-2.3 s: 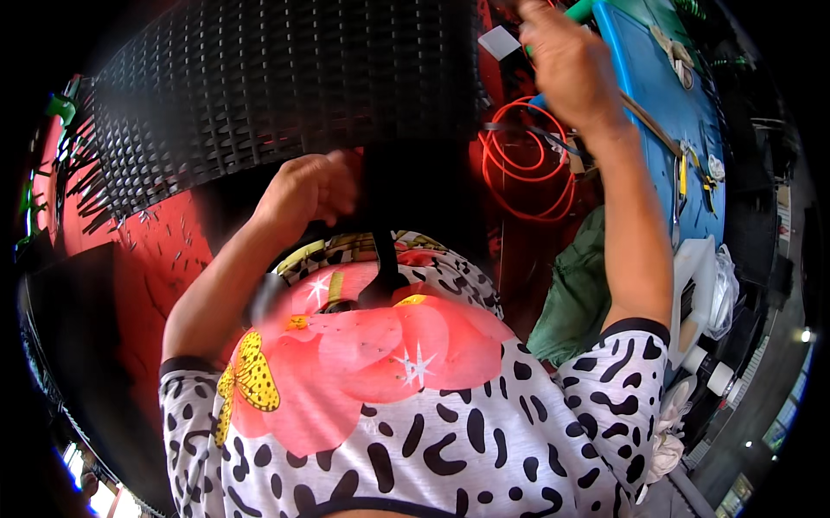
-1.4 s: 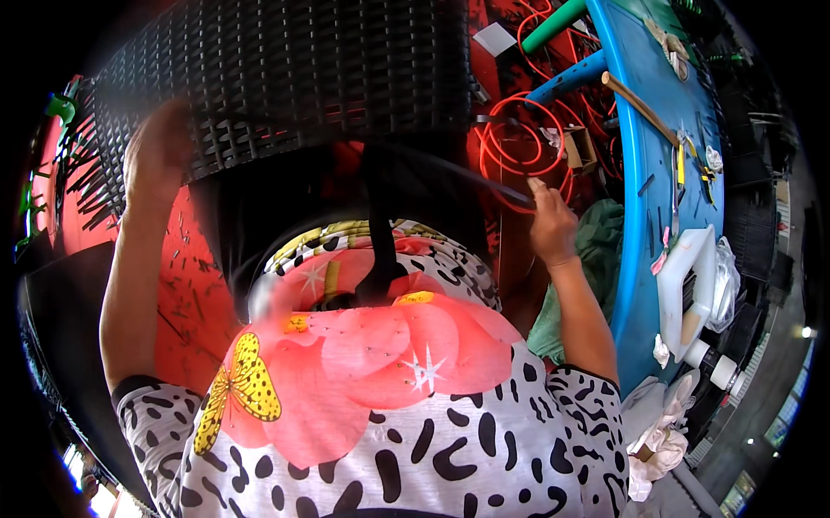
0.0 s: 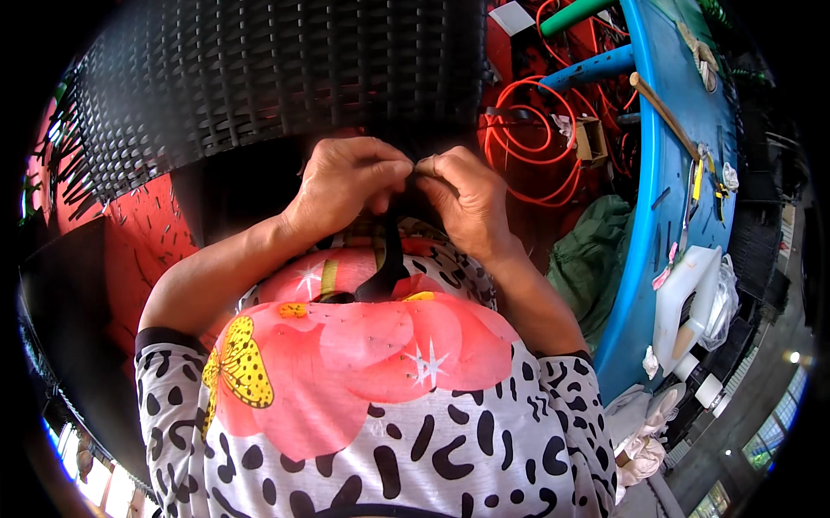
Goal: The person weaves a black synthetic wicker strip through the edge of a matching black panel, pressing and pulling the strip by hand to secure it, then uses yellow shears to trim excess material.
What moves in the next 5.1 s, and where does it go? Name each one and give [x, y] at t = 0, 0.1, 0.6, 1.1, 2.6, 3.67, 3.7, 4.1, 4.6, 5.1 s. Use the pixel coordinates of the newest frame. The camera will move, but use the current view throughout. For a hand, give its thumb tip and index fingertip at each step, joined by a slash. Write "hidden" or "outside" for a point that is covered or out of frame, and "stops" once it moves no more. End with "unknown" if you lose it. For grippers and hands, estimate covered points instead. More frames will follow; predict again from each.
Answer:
black synthetic wicker strip: [414, 170] [418, 167] [501, 143] [499, 144] [469, 114] [489, 54] [484, 54] [467, 57] [486, 50] [484, 109]
left hand: [400, 163]/[406, 166] [402, 156]/[407, 157] [417, 155]/[423, 120] [420, 169]/[421, 115] [352, 154]/[365, 130] [318, 80]/[304, 47] [318, 80]/[304, 47] unknown
right hand: [422, 179]/[423, 167] [428, 176]/[429, 164] [508, 152]/[514, 148] [507, 156]/[513, 149] [440, 118]/[485, 76] [441, 79]/[474, 31] [441, 80]/[472, 31] [436, 77]/[467, 28] [470, 64]/[489, 44] [491, 125]/[483, 123]

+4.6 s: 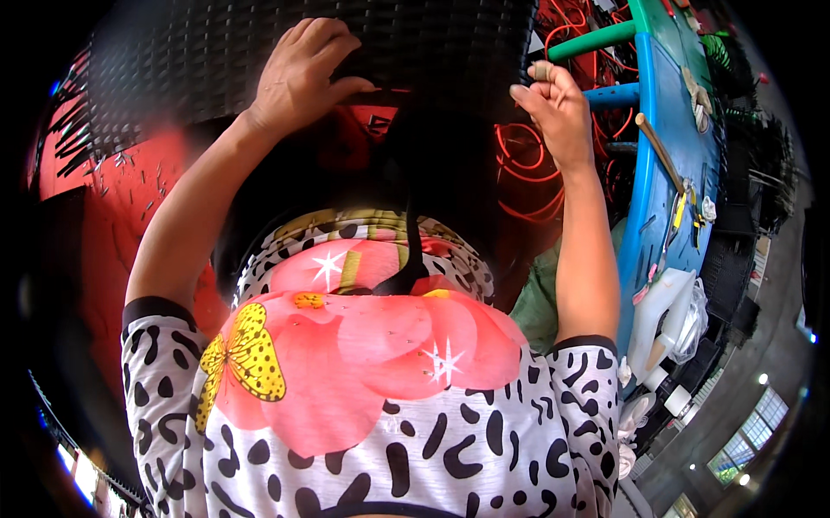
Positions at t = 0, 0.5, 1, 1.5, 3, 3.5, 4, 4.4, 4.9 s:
black synthetic wicker strip: [525, 75] [510, 127] [474, 171] [476, 164] [490, 213] [484, 205] [481, 220] [483, 231] [455, 203]
left hand: [362, 78]/[357, 34] [359, 82]/[363, 47] [457, 172]/[480, 154] [469, 157]/[474, 152] [449, 152]/[445, 177] [443, 159]/[432, 165] [443, 161]/[432, 163] [428, 161]/[421, 156] [391, 168]/[395, 159]
right hand: [511, 86]/[526, 70] [516, 143]/[506, 139] [468, 182]/[464, 166] [477, 173]/[485, 161] [450, 189]/[475, 168] [436, 200]/[460, 172] [435, 219]/[451, 190] [458, 251]/[466, 237] [488, 231]/[497, 212]

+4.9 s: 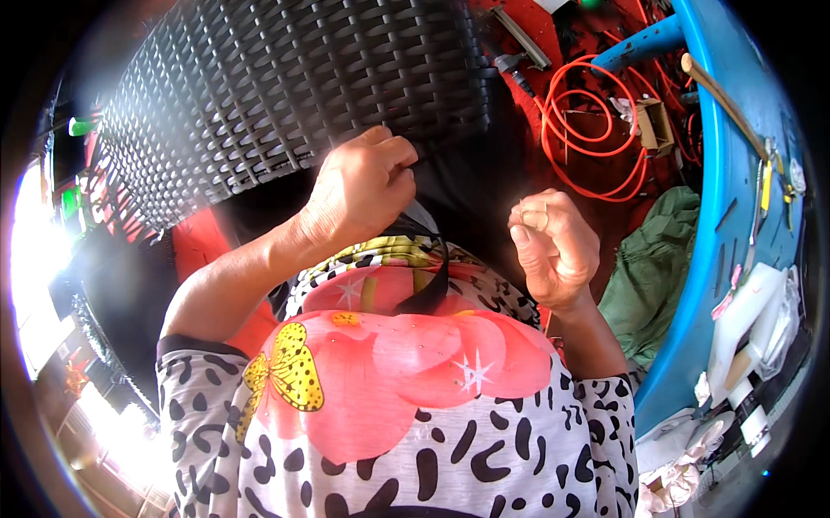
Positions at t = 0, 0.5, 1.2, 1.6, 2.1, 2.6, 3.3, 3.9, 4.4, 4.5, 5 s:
black synthetic wicker strip: [467, 194] [384, 136] [356, 251] [477, 229] [338, 194] [428, 206] [386, 213] [442, 202] [441, 208] [446, 208] [522, 135]
left hand: [400, 167]/[402, 156] [298, 164]/[308, 149] [323, 192]/[328, 189] [254, 197]/[263, 178] [310, 220]/[311, 211] [317, 200]/[335, 174] [350, 219]/[344, 213] [367, 206]/[358, 203] [416, 212]/[409, 204] [433, 216]/[424, 209] [444, 177]/[462, 128]
right hand: [505, 223]/[510, 202] [466, 126]/[460, 114] [409, 217]/[375, 132] [538, 238]/[536, 225] [517, 247]/[516, 185] [509, 226]/[505, 215] [497, 230]/[495, 181] [514, 201]/[511, 182] [466, 214]/[463, 199] [458, 216]/[455, 201] [527, 150]/[535, 151]

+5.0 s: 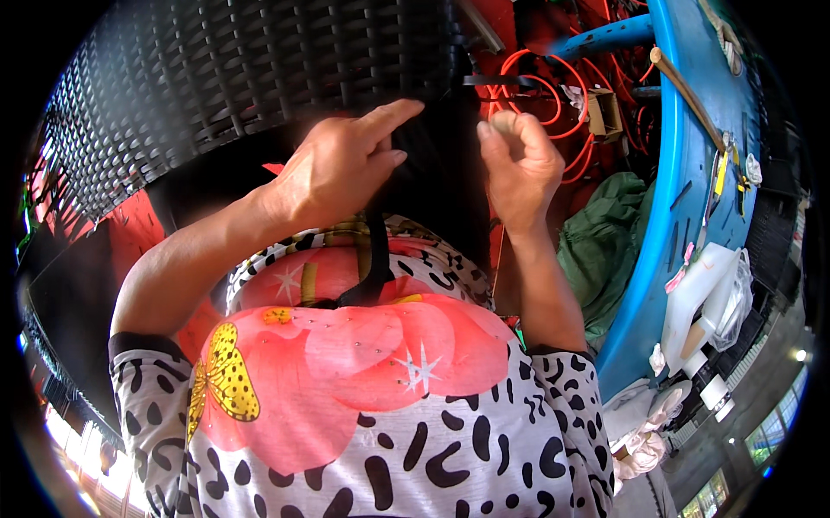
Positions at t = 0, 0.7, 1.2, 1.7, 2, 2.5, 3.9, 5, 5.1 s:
black synthetic wicker strip: [475, 109] [466, 96] [466, 92] [464, 88] [464, 90] [468, 86] [489, 60] [484, 66] [491, 68]
left hand: [388, 151]/[411, 99] [388, 163]/[407, 82] [401, 156]/[419, 75] [406, 149]/[423, 71] [408, 144]/[424, 72] [413, 146]/[426, 74] [416, 136]/[429, 72] [435, 77]/[428, 76] [434, 75]/[427, 74]
right hand: [479, 125]/[488, 126] [469, 112]/[484, 115] [473, 100]/[481, 91] [468, 95]/[476, 91] [464, 98]/[474, 96] [471, 93]/[476, 93] [463, 80]/[464, 79] [457, 83]/[463, 79] [467, 91]/[476, 85]

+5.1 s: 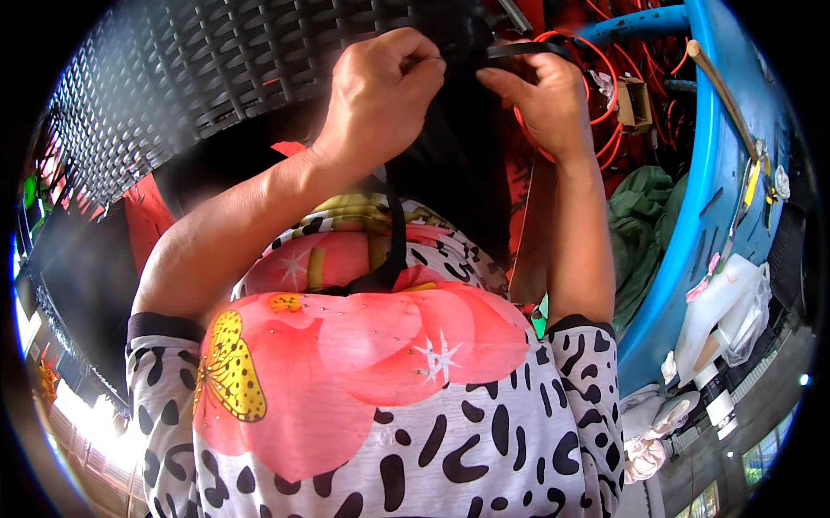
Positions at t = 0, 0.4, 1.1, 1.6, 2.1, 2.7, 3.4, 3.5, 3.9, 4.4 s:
black synthetic wicker strip: [508, 51] [432, 55] [546, 63] [529, 63] [519, 54] [513, 50] [152, 199] [151, 192] [154, 205] [159, 223]
left hand: [443, 57]/[436, 56] [252, 85]/[257, 75] [98, 159]/[88, 147] [332, 68]/[336, 54] [80, 188]/[82, 173] [63, 227]/[60, 221] [63, 220]/[63, 218] [65, 219]/[65, 218] [69, 216]/[70, 215] [73, 216]/[73, 217]
right hand: [483, 75]/[493, 69] [535, 84]/[547, 66] [575, 76]/[579, 61] [583, 77]/[575, 55] [545, 45]/[529, 36] [498, 51]/[508, 28] [485, 22]/[471, 36] [497, 17]/[473, 26] [477, 28]/[467, 26] [493, 56]/[488, 46]

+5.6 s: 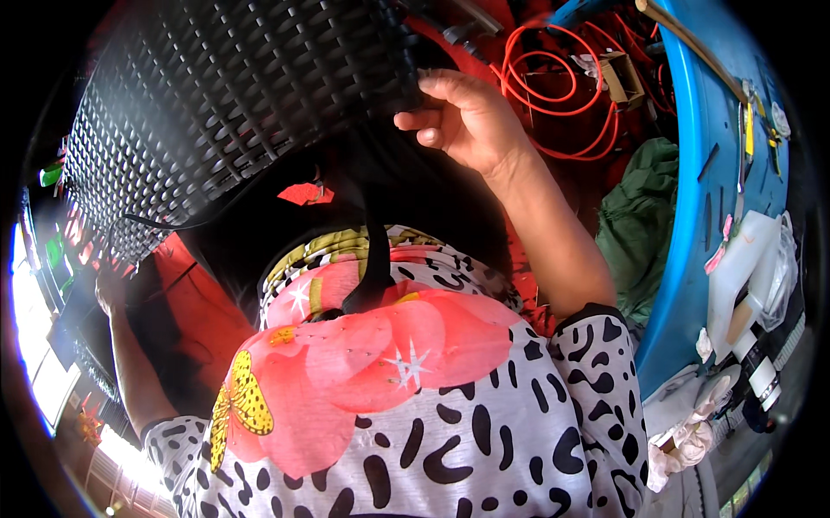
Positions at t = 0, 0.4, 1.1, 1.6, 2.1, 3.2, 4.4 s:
black synthetic wicker strip: [182, 227] [184, 233] [181, 260] [311, 261] [417, 220] [408, 103] [400, 101]
left hand: [111, 257]/[108, 256] [107, 255]/[108, 255] [108, 260]/[107, 248] [205, 306]/[202, 296] [251, 216]/[248, 211] [369, 169]/[362, 110] [368, 152]/[356, 82]
right hand: [430, 76]/[423, 76] [423, 73]/[418, 76] [195, 194]/[175, 113] [576, 202]/[582, 190] [676, 286]/[684, 276] [452, 101]/[453, 99] [412, 76]/[425, 81]

